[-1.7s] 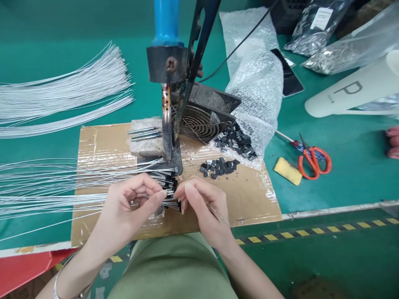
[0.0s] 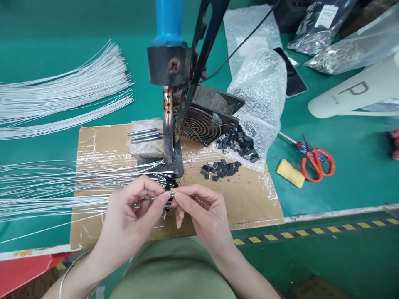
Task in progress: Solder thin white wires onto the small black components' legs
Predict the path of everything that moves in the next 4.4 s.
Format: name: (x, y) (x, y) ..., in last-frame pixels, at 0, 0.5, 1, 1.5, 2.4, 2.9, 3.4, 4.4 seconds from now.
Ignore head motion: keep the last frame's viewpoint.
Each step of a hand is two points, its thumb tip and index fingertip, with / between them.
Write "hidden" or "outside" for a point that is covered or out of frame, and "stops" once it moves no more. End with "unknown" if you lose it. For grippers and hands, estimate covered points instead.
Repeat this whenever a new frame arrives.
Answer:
thin silver solder wire: (201, 202) (205, 202) (203, 201) (202, 202) (202, 201) (205, 200) (204, 202) (235, 202)
left hand: (169, 193)/(165, 204) (169, 199)/(164, 208) (167, 194)/(166, 203) (168, 192)/(168, 200) (166, 193)/(166, 198) (166, 196)/(166, 202) (167, 193)/(167, 198) (166, 189)/(166, 192)
right hand: (176, 196)/(173, 196) (178, 199)/(177, 203) (179, 194)/(175, 198) (179, 192)/(178, 195) (179, 194)/(177, 195) (179, 195)/(178, 200) (181, 193)/(178, 192) (211, 176)/(208, 177)

